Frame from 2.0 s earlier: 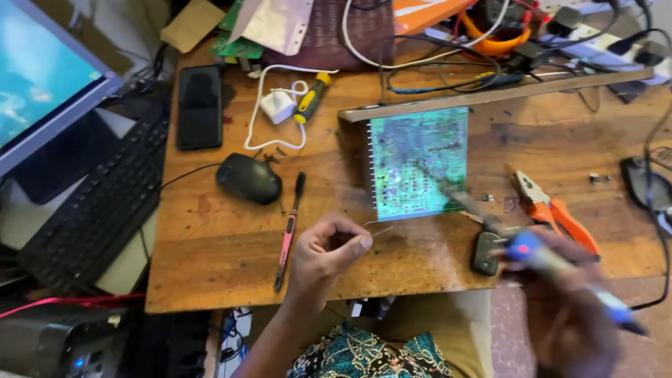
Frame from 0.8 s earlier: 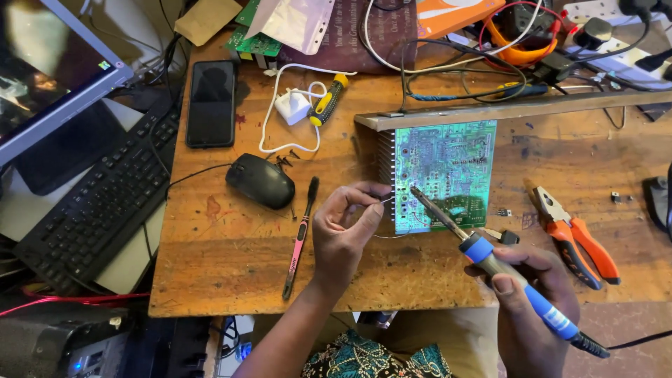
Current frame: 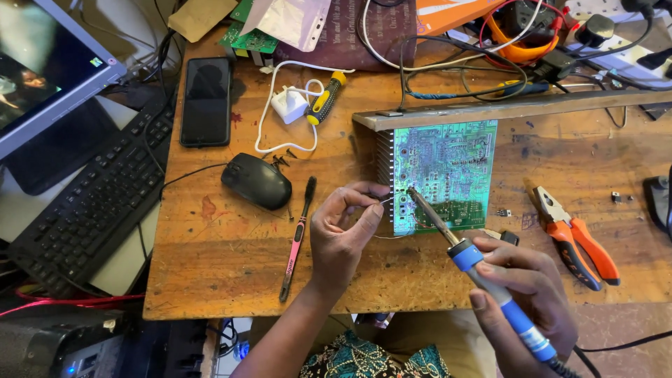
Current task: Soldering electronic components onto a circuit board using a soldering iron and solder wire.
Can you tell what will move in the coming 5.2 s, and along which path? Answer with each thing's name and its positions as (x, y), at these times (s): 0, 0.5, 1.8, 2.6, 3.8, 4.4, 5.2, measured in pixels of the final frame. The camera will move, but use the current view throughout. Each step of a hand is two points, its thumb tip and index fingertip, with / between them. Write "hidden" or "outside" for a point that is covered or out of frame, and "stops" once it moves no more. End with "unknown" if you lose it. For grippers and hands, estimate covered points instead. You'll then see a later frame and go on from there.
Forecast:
blue soldering iron: (469, 259) (455, 265) (482, 246) (483, 245) (478, 253) stops
thin solder wire: (384, 201) (387, 199) (391, 200) (392, 199) (394, 199) (394, 199) (379, 230)
left hand: (378, 207)/(377, 212) (383, 207)/(382, 210) (389, 206)/(389, 208) (391, 205)/(390, 206) (392, 205)/(390, 207) (391, 204)/(389, 207) (369, 236)/(369, 240)
right hand: (475, 292)/(483, 273) (455, 294)/(460, 285) (526, 258)/(496, 241) (530, 258)/(496, 240) (505, 280)/(494, 255) (503, 282)/(494, 260) (493, 291)/(491, 270)

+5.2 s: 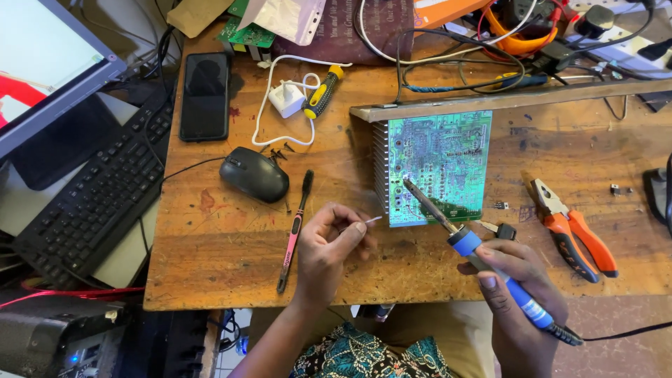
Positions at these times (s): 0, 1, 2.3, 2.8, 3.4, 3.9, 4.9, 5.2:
blue soldering iron: (468, 245) (481, 242) (483, 231) (491, 217) (491, 220) (491, 218) (490, 223) (515, 250)
thin solder wire: (373, 219) (378, 220) (379, 219) (381, 198) (391, 184) (391, 183) (390, 182) (384, 215)
left hand: (363, 226)/(364, 229) (369, 224)/(371, 226) (369, 223)/(371, 225) (378, 205)/(378, 210) (388, 191)/(387, 194) (387, 189)/(388, 192) (386, 188)/(387, 191) (376, 219)/(376, 222)
right hand: (485, 278)/(483, 258) (519, 270)/(502, 245) (520, 252)/(506, 234) (526, 227)/(508, 220) (527, 231)/(507, 221) (527, 228)/(508, 219) (533, 235)/(509, 224) (558, 263)/(534, 248)

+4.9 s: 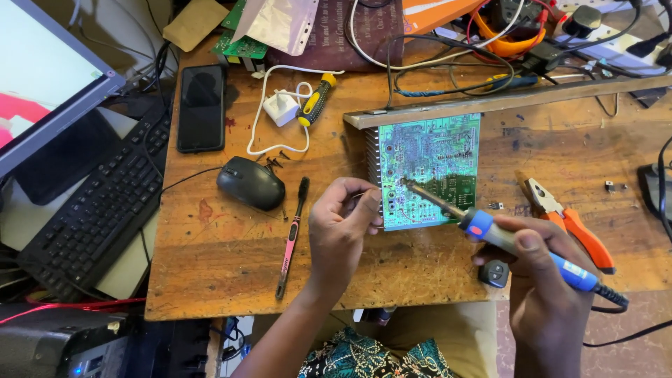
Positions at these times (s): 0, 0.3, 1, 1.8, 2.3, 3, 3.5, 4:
blue soldering iron: (481, 226) (508, 252) (485, 244) stops
thin solder wire: (381, 188) (377, 220) (379, 210) (386, 206) (385, 205) (387, 204) (387, 204) (381, 205)
left hand: (377, 194)/(379, 197) (369, 225)/(369, 228) (374, 214)/(374, 218) (382, 209)/(382, 214) (382, 208)/(381, 215) (383, 208)/(383, 214) (384, 208)/(383, 214) (377, 209)/(378, 211)
right hand: (522, 237)/(500, 226) (550, 264)/(526, 249) (528, 253)/(505, 240) (523, 251)/(499, 239) stops

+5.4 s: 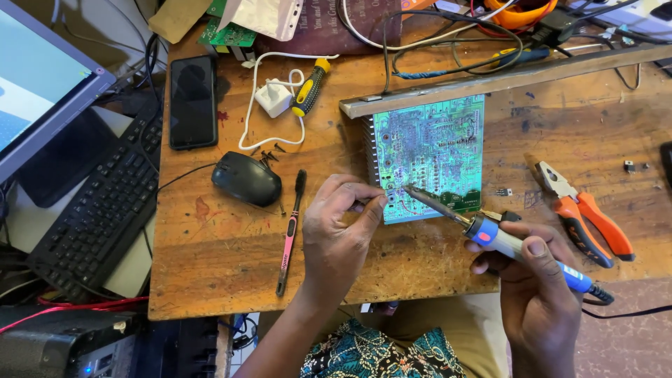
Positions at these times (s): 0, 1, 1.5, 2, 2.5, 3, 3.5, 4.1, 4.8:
thin solder wire: (386, 194) (387, 192) (388, 193) (390, 192) (376, 192) (373, 207) (384, 203) (392, 200) (392, 198)
left hand: (384, 197)/(385, 199) (383, 197)/(384, 198) (382, 196)/(383, 197) (385, 195)/(386, 198) (370, 197)/(371, 200) (364, 209)/(367, 213) (384, 206)/(379, 209) (388, 203)/(384, 207) (388, 201)/(384, 205)

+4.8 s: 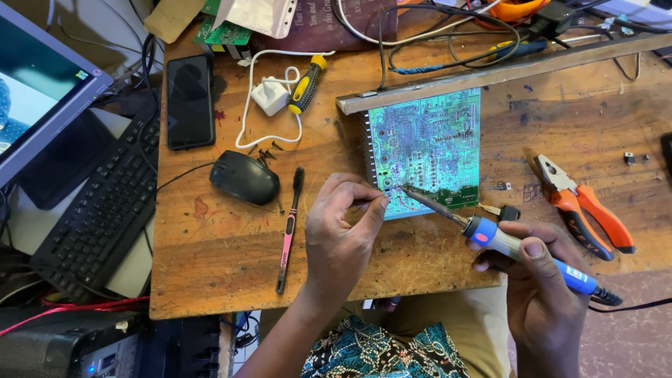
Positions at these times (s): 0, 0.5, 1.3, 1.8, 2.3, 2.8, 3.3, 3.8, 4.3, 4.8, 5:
blue soldering iron: (484, 233) (484, 232) (484, 233) (483, 233) (501, 233) (485, 234) stops
thin solder wire: (390, 194) (390, 193) (391, 192) (392, 192) (372, 196) (372, 206) (368, 210) (370, 215) stops
left hand: (385, 197)/(381, 201) (386, 196)/(383, 200) (387, 196)/(384, 200) (389, 196)/(385, 202) (366, 199)/(368, 204) (367, 207)/(368, 213) (362, 215)/(363, 217) (364, 220)/(364, 219) stops
right hand: (532, 244)/(505, 229) (532, 243)/(505, 229) (530, 245)/(504, 230) (531, 245)/(505, 229) (551, 245)/(523, 229) (535, 247)/(509, 231) (536, 247)/(509, 232) (536, 248)/(509, 232) (541, 246)/(512, 232) (535, 246)/(509, 232) (536, 246)/(509, 232)

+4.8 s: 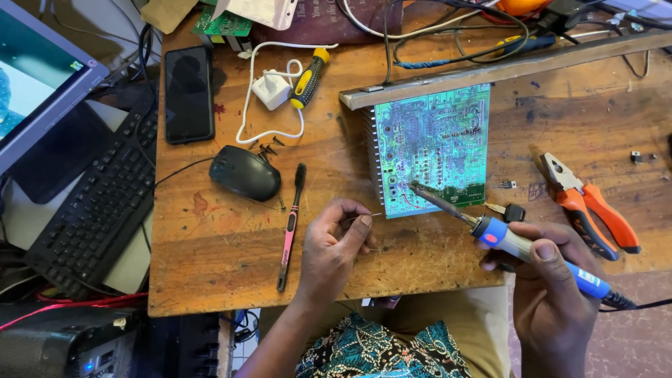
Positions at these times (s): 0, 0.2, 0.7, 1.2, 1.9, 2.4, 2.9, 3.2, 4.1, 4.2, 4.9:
blue soldering iron: (494, 234) (494, 234) (492, 237) (464, 252) (462, 254) (490, 260) (607, 264) (464, 261) (460, 255) stops
thin solder wire: (376, 214) (376, 215) (377, 215) (377, 214) (377, 218) (378, 217) (381, 221) (376, 217) (372, 251) (375, 254) (378, 253)
left hand: (368, 219)/(370, 219) (369, 219)/(370, 219) (369, 219)/(370, 218) (369, 220)/(371, 219) (370, 220)/(372, 222) (372, 220)/(374, 222) (372, 220)/(375, 222) (369, 221)/(371, 222) (373, 218)/(373, 216) (378, 216)/(377, 217) (391, 214)/(367, 240)
right hand: (544, 245)/(516, 231) (544, 245)/(516, 230) (538, 253)/(516, 233) (469, 292)/(470, 270) (472, 288)/(476, 270) (506, 301)/(508, 276) (615, 292)/(602, 277) (470, 301)/(483, 279) (467, 293)/(478, 273) stops

